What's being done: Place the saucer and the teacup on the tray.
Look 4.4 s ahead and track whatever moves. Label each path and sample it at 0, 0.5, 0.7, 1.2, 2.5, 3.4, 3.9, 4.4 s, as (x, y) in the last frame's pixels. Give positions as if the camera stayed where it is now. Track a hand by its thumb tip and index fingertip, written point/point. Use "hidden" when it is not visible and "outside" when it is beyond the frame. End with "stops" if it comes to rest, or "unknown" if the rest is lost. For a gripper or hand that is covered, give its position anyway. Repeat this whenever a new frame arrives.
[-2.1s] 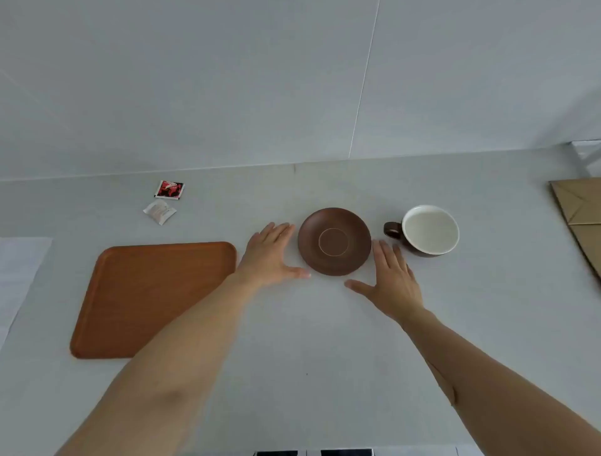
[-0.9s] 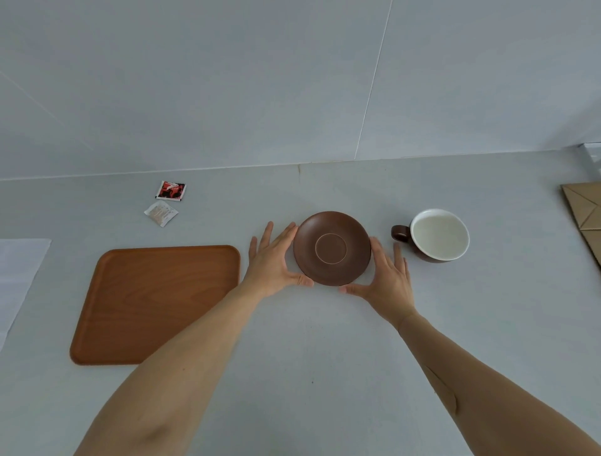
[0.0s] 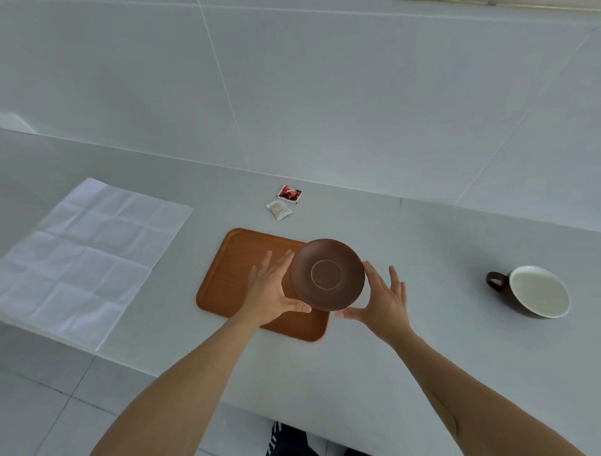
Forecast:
brown saucer: (327, 275) (304, 283) stops
brown teacup with white interior: (536, 292) (536, 292) (536, 292) (536, 292) (536, 292) (539, 293) (452, 261) (315, 262)
left hand: (313, 307)/(291, 251) (285, 312)/(275, 259) (284, 314)/(276, 261) (282, 313)/(274, 263) (453, 302)/(448, 287) (503, 289)/(497, 297) (420, 269)/(415, 281) (286, 273)/(284, 286)
right hand: (332, 311)/(363, 261) (303, 318)/(341, 275) (303, 320)/(340, 278) (299, 319)/(337, 278) (475, 362)/(506, 351) (469, 364)/(494, 345) (399, 338)/(418, 310) (357, 321)/(382, 298)

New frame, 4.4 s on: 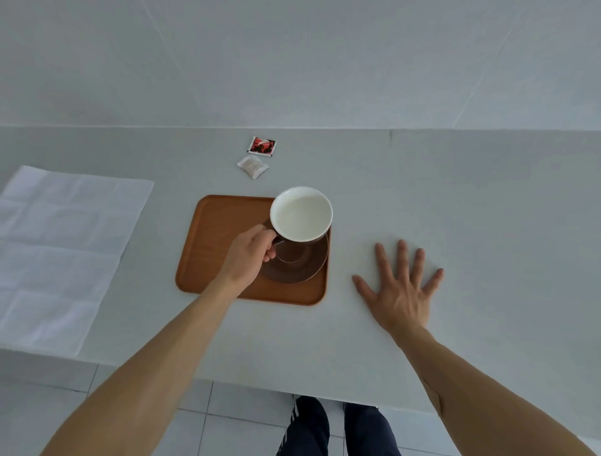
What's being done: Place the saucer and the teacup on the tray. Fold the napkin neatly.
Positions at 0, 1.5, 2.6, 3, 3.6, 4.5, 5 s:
brown teacup with white interior: (300, 216) (290, 237) stops
left hand: (269, 235)/(269, 250) (257, 232)/(261, 238) (147, 394)/(142, 368) outside outside outside outside
right hand: (359, 275)/(384, 246) (360, 273)/(383, 246) (232, 368)/(239, 333) outside/(5, 439) outside (27, 352)/(54, 318) (55, 380)/(55, 353)

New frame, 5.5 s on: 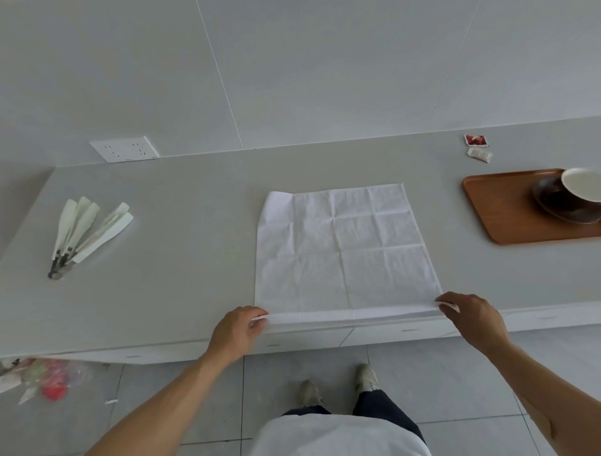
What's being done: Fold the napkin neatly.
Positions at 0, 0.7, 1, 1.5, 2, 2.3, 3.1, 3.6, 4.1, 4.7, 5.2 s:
white cloth napkin: (340, 252) (340, 231) (336, 228) (335, 231) (335, 226) (336, 226) (337, 222) (336, 220) (336, 220) (335, 223) (346, 204)
left hand: (265, 317)/(267, 318) (257, 216)/(260, 221) (256, 200)/(256, 211) (262, 204)/(257, 200) (272, 206)/(270, 198) (260, 200)/(259, 198) (268, 216)/(250, 207) (335, 245)/(327, 226) (285, 245)/(263, 230) (262, 223)/(261, 233) (302, 190)/(300, 189)
right hand: (445, 308)/(439, 305) (424, 202)/(420, 203) (405, 180)/(402, 182) (397, 188)/(398, 185) (397, 190)/(399, 186) (400, 187)/(397, 185) (395, 206)/(399, 188) (349, 237)/(356, 215) (389, 237)/(404, 219) (402, 236)/(412, 217) (411, 237)/(422, 220)

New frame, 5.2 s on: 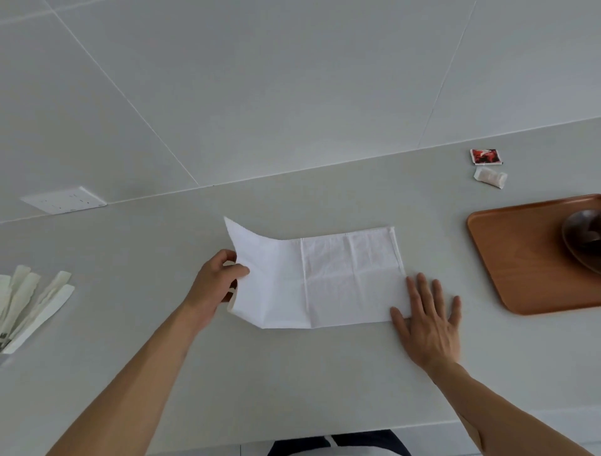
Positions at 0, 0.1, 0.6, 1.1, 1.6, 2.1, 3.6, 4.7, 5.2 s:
white cloth napkin: (308, 279) (314, 277) (352, 268) (352, 267) (353, 275) (353, 275) (358, 282) (355, 303) (356, 303)
left hand: (246, 271)/(247, 265) (271, 264)/(271, 258) (395, 263)/(390, 262) (402, 271)/(396, 268) (338, 273)/(326, 247) (341, 275)/(326, 249) (323, 248)/(321, 234) (311, 323)/(310, 319) (322, 313)/(315, 313)
right hand: (397, 308)/(413, 279) (397, 308)/(415, 280) (428, 303)/(428, 285) (424, 298)/(433, 279) (350, 271)/(355, 245) (360, 280)/(369, 249) (373, 248)/(370, 228) (401, 328)/(397, 317) (390, 315)/(392, 308)

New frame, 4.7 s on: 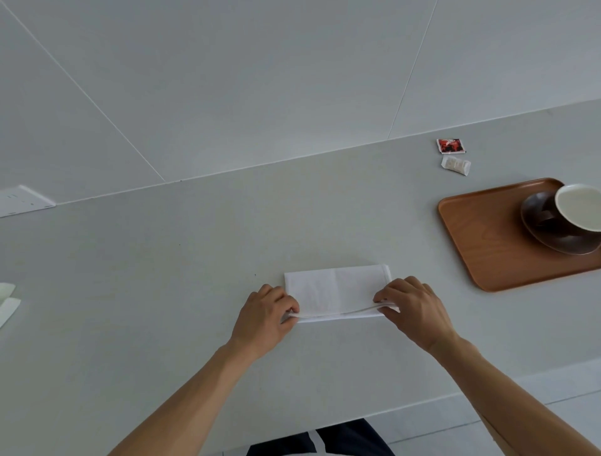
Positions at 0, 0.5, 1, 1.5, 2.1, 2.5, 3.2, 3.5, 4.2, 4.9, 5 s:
white cloth napkin: (338, 292) (338, 292) (337, 290) (337, 290) (337, 299) (297, 307) (316, 302) (313, 301) stops
left hand: (294, 317)/(293, 313) (305, 305)/(298, 306) (337, 287)/(328, 263) (305, 297)/(293, 267) (302, 302)/(284, 286) (253, 301)/(253, 298) (315, 293)/(301, 274) (331, 295)/(319, 280) (292, 286)/(292, 275) (308, 302)/(295, 276) (308, 301)/(296, 275)
right hand: (383, 313)/(379, 302) (373, 301)/(374, 294) (346, 288)/(351, 261) (365, 291)/(371, 262) (373, 294)/(391, 264) (333, 302)/(351, 271) (375, 305)/(377, 276) (377, 304)/(377, 275) (354, 290)/(349, 268) (318, 302)/(315, 272) (317, 301)/(315, 272)

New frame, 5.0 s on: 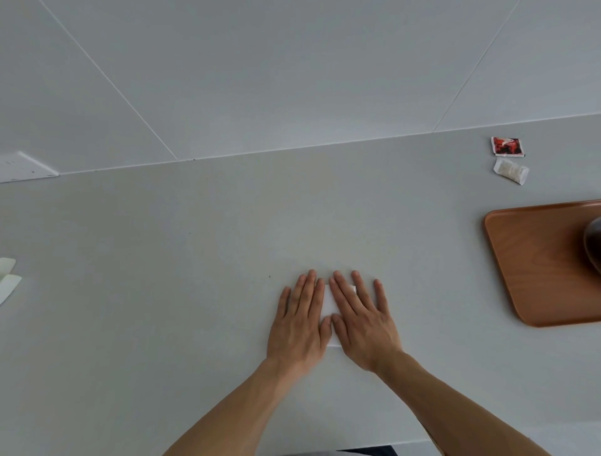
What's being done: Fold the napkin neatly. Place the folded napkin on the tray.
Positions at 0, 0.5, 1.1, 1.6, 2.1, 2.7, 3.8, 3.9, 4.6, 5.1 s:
white cloth napkin: (328, 312) (328, 312) (330, 318) (359, 355) (465, 450) outside (567, 314) (562, 304) (545, 287) (555, 288)
left hand: (325, 313)/(314, 282) (319, 323)/(307, 289) (318, 333)/(293, 328) (336, 368)/(321, 351) (428, 455)/(429, 418) outside (538, 315)/(525, 294) (537, 307)/(525, 288) (527, 285)/(509, 269) (550, 304)/(515, 267)
right hand: (336, 315)/(336, 281) (339, 316)/(341, 281) (336, 317)/(334, 285) (375, 365)/(379, 349) outside outside outside/(598, 297) (593, 315)/(586, 287) (559, 299)/(558, 264) (567, 306)/(570, 262)

